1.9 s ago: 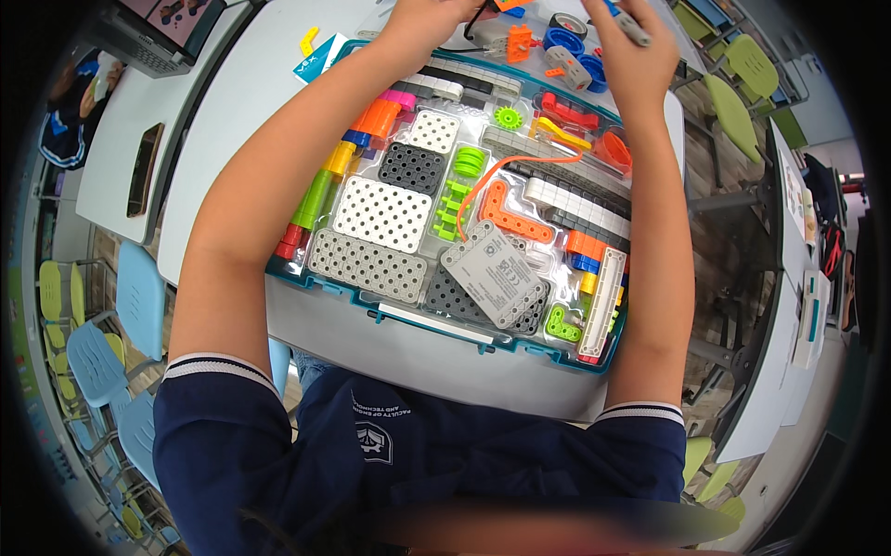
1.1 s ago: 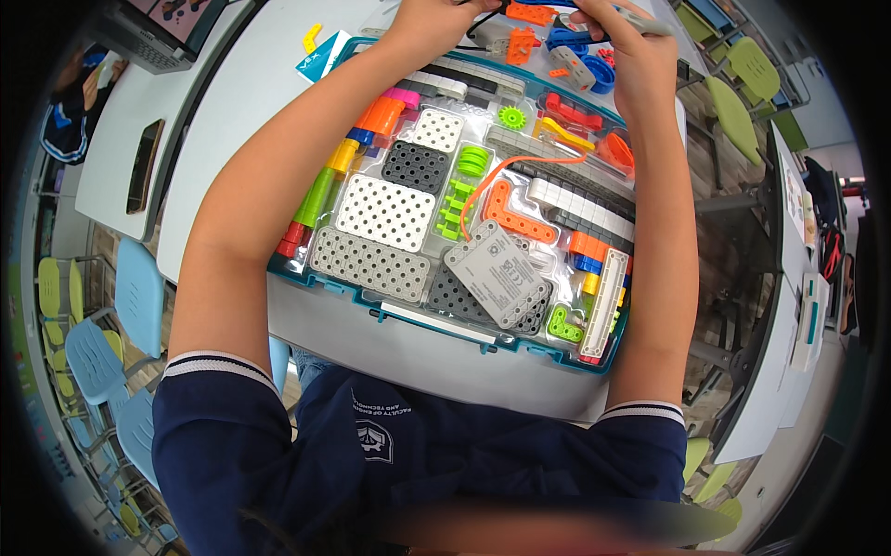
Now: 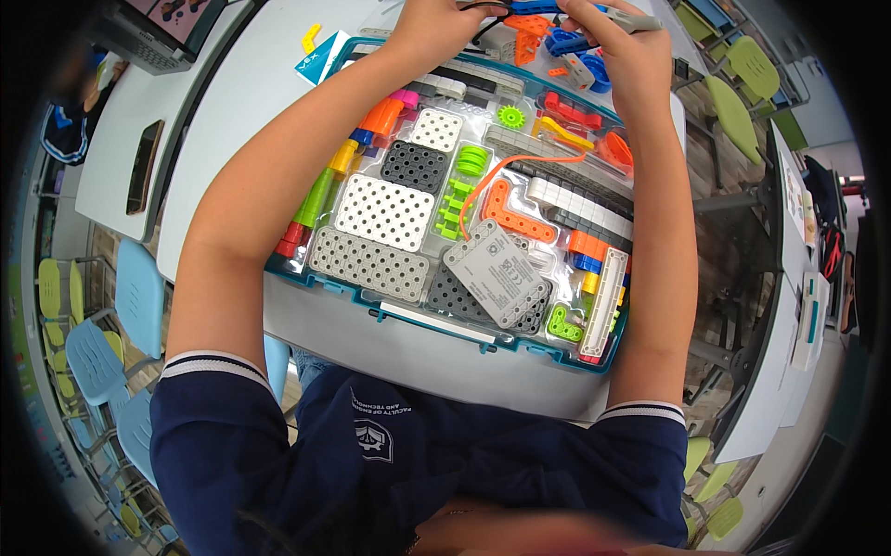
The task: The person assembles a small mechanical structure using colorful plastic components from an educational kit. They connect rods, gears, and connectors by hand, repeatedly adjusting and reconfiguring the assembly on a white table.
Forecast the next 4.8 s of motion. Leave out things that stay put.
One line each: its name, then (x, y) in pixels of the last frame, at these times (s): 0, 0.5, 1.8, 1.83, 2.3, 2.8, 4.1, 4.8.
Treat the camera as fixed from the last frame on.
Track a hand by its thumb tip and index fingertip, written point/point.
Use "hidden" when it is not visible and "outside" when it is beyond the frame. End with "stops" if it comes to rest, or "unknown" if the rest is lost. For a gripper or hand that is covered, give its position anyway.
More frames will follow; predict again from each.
gray and blue pin pliers: (632, 22) (628, 18) (627, 23) (627, 22) (637, 24) (630, 22) (650, 28) (647, 26)
black perforated beam assembly: (515, 19) (513, 21) (513, 21) (513, 21) (513, 17) (514, 23) (498, 5) (506, 11)
blue perforated beam: (536, 7) (533, 11) (530, 10) (530, 10) (535, 7) (528, 11) (563, 1) (553, 1)

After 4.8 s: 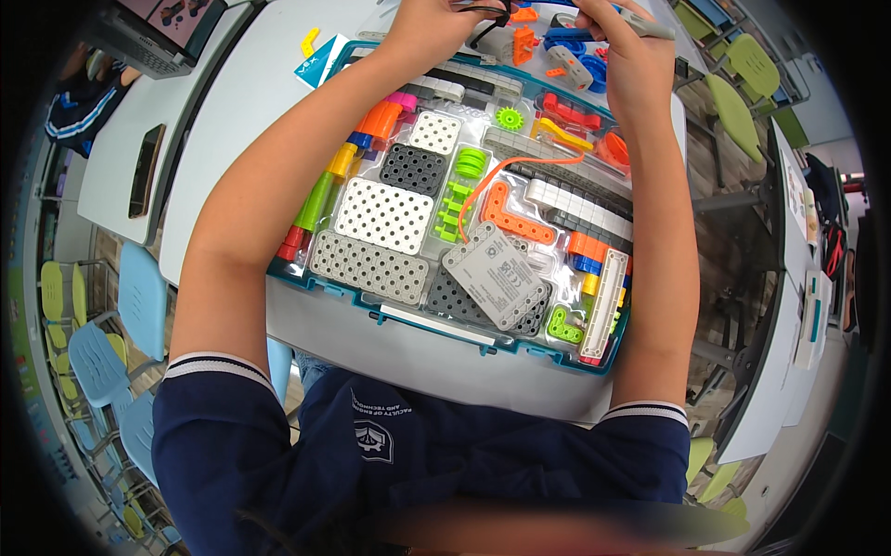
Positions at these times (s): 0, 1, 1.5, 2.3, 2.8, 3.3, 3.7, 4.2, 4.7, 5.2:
gray and blue pin pliers: (645, 25) (658, 21) (664, 3) (577, 20) (575, 18) (578, 26) (590, 44) (641, 51) (619, 34) (598, 20)
black perforated beam assembly: (504, 13) (513, 6) (515, 4) outside outside (528, 2) (540, 8) (534, 0) outside outside
blue perforated beam: (550, 1) (604, 27) (620, 26) hidden hidden hidden hidden hidden hidden hidden
left hand: (481, 19)/outside (513, 19)/outside (514, 20)/outside (524, 19)/outside (523, 16)/outside (524, 27)/(521, 1) (533, 45)/(523, 15) (520, 31)/outside stops
right hand: outside outside outside (569, 36)/(590, 5) (585, 43)/(600, 14) (563, 41)/(592, 19) (573, 64)/(588, 33) (627, 66)/(642, 48) (625, 52)/(632, 33) (615, 24)/(575, 5)

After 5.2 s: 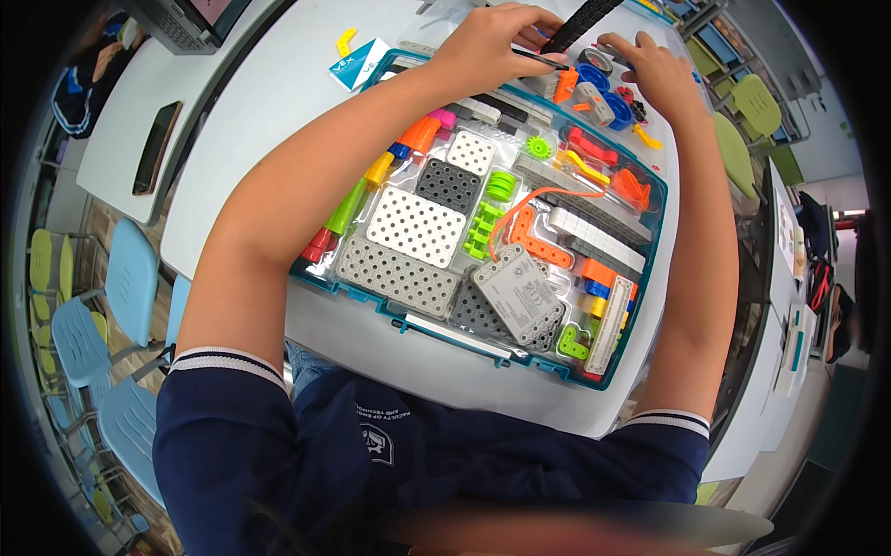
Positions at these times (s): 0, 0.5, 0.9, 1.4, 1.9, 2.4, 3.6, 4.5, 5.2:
gray and blue pin pliers: (621, 57) hidden hidden hidden hidden (599, 65) (603, 59) (610, 81) (648, 76)
black perforated beam assembly: (581, 22) (582, 23) (582, 22) (589, 20) (589, 22) (555, 12) (518, 16) (597, 44) (534, 17)
left hand: (552, 67)/(551, 26) (555, 66)/(553, 27) (555, 66)/(552, 26) (564, 73)/(560, 28) (561, 71)/(558, 29) (554, 50)/(552, 30) (510, 42)/(531, 16) (564, 71)/(577, 49) (523, 43)/(522, 14)
right hand: (636, 63)/(601, 40) (634, 74)/(590, 43) (625, 83)/(601, 43) (626, 86)/(587, 45) (625, 83)/(599, 44) (596, 72)/(586, 44) (595, 66)/(597, 44) (611, 91)/(600, 63) (645, 85)/(650, 71)

